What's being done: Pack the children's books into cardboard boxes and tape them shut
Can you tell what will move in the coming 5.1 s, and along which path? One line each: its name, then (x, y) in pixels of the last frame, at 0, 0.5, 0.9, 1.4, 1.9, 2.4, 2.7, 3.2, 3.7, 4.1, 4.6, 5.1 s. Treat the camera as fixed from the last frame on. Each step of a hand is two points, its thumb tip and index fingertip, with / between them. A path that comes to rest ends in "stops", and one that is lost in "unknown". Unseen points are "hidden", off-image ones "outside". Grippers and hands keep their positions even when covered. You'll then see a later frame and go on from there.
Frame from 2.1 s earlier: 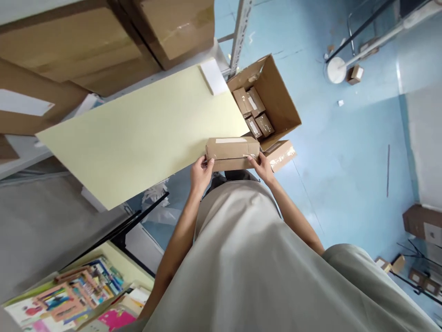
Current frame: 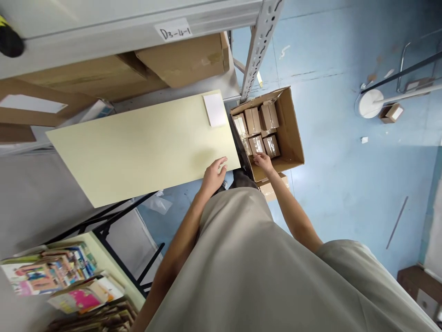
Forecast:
left hand: (226, 165)/(229, 159) (255, 147)/(257, 145) (262, 133)/(263, 131) (261, 142)/(261, 141) (260, 146)/(260, 145) (259, 149)/(259, 146) (240, 159)/(242, 153) (82, 263)/(104, 238) (47, 331)/(65, 307) (40, 324)/(51, 310) (47, 291)/(50, 284) (77, 305)/(82, 296)
right hand: (252, 152)/(255, 154) (263, 139)/(270, 137) (263, 120)/(270, 120) (268, 121)/(271, 120) (253, 148)/(252, 150) (261, 157)/(262, 158) (266, 136)/(265, 137) (112, 209)/(126, 188) outside/(19, 280) outside/(19, 282) (40, 268)/(46, 256) (21, 274)/(30, 265)

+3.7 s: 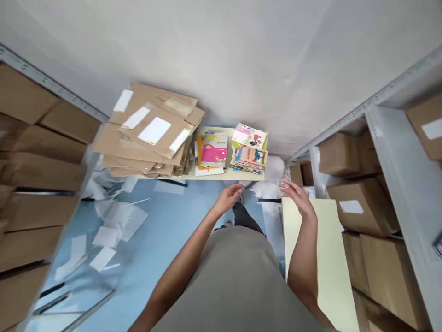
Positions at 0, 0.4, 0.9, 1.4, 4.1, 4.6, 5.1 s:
bunch of white-pink and green books: (249, 137) (249, 137) (249, 137) (249, 137) (256, 135) (266, 137) (278, 130)
left hand: (245, 190)/(244, 187) (235, 161)/(235, 161) (244, 156)/(244, 153) (219, 159)/(220, 158) (245, 128)/(245, 136) unknown
right hand: (284, 185)/(281, 183) (262, 151)/(261, 152) (258, 155)/(262, 157) (263, 153)/(264, 154) (263, 137)/(265, 139) (275, 137)/(276, 140) (286, 135)/(287, 137)

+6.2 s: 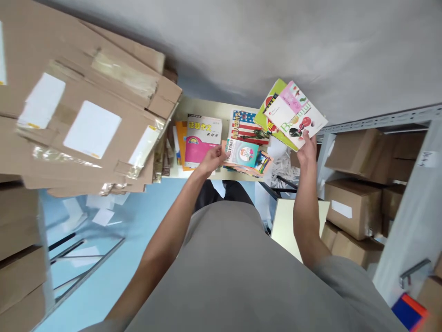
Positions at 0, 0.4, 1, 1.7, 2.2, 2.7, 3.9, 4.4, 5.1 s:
bunch of white-pink and green books: (293, 114) (290, 144) (271, 139) (273, 132) (265, 126) (284, 122) (321, 169) (333, 167) (295, 134)
teal-covered book bunch: (242, 153) (254, 159) (249, 163) (252, 162) (252, 162) (252, 162) (252, 162) (252, 162) hidden
American flag cover book: (249, 127) (249, 127) (249, 127) (251, 123) (235, 123) (194, 122) (298, 167) (307, 169) (261, 171)
small salmon-pink book: hidden hidden hidden hidden hidden (245, 130) (255, 125) (257, 136) (251, 154)
left hand: (236, 154)/(233, 150) (246, 157)/(243, 153) (239, 139)/(233, 134) (245, 127)/(235, 122) unknown
right hand: (303, 130)/(305, 125) (299, 158)/(299, 153) (284, 155)/(283, 149) (285, 137)/(286, 136) (277, 131)/(279, 129) (296, 131)/(298, 129) (331, 184)/(328, 178) (340, 189)/(338, 181) (319, 153)/(313, 144)

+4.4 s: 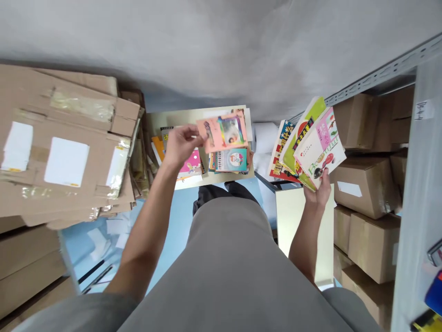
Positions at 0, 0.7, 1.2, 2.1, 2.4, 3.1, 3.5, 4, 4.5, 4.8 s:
bunch of white-pink and green books: (316, 146) (262, 120) (234, 123) stops
American flag cover book: (285, 154) (198, 171) (79, 204) (117, 177) (113, 177) (186, 160) (172, 156) (179, 155) stops
small salmon-pink book: (222, 132) (223, 152) (223, 164) (223, 164) (223, 164) (223, 164) (223, 164) (227, 159) (238, 165) (257, 203)
stack of flattened cardboard boxes: (66, 148) (66, 148) (66, 148) (63, 151) (58, 151) (36, 151) (29, 153) (53, 164) stops
left hand: (212, 136)/(205, 134) (188, 156)/(201, 154) (35, 229)/(62, 207) (79, 168)/(73, 138) (76, 168)/(69, 138) (63, 173)/(55, 143) (65, 169)/(51, 143) (219, 168)/(219, 161) (224, 167)/(221, 157) (246, 192)/(248, 167)
right hand: (325, 167)/(323, 159) (285, 134)/(281, 125) (241, 116)/(247, 115) (120, 172)/(144, 171) (114, 173)/(139, 167) (185, 161)/(205, 154) (180, 154)/(187, 150) (239, 160)/(245, 160) (248, 172)/(248, 175) (257, 222)/(258, 207)

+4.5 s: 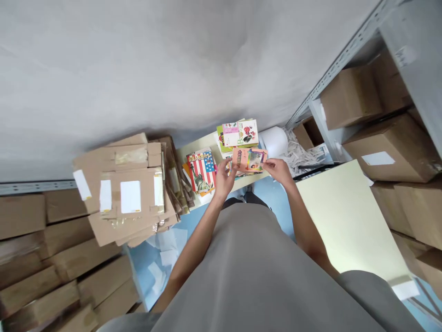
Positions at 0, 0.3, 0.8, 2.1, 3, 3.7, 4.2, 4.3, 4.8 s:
small salmon-pink book: (248, 160) (269, 180) (333, 242) outside outside outside outside outside outside
left hand: (237, 165)/(234, 159) (256, 173)/(254, 157) (322, 250)/(316, 234) outside/(420, 242) outside/(439, 258) outside outside outside outside
right hand: (258, 165)/(260, 168) (274, 198)/(274, 189) (328, 265)/(323, 253) outside outside outside outside outside outside

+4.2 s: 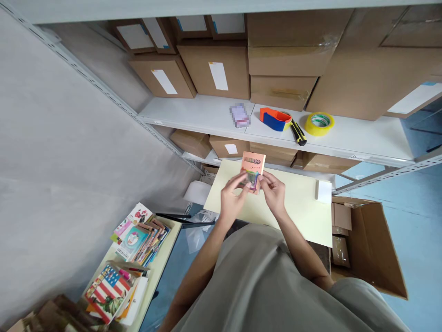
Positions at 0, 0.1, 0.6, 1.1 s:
left hand: (249, 182)/(247, 174) (241, 176)/(237, 169) (237, 175)/(236, 174) (236, 176)/(230, 170)

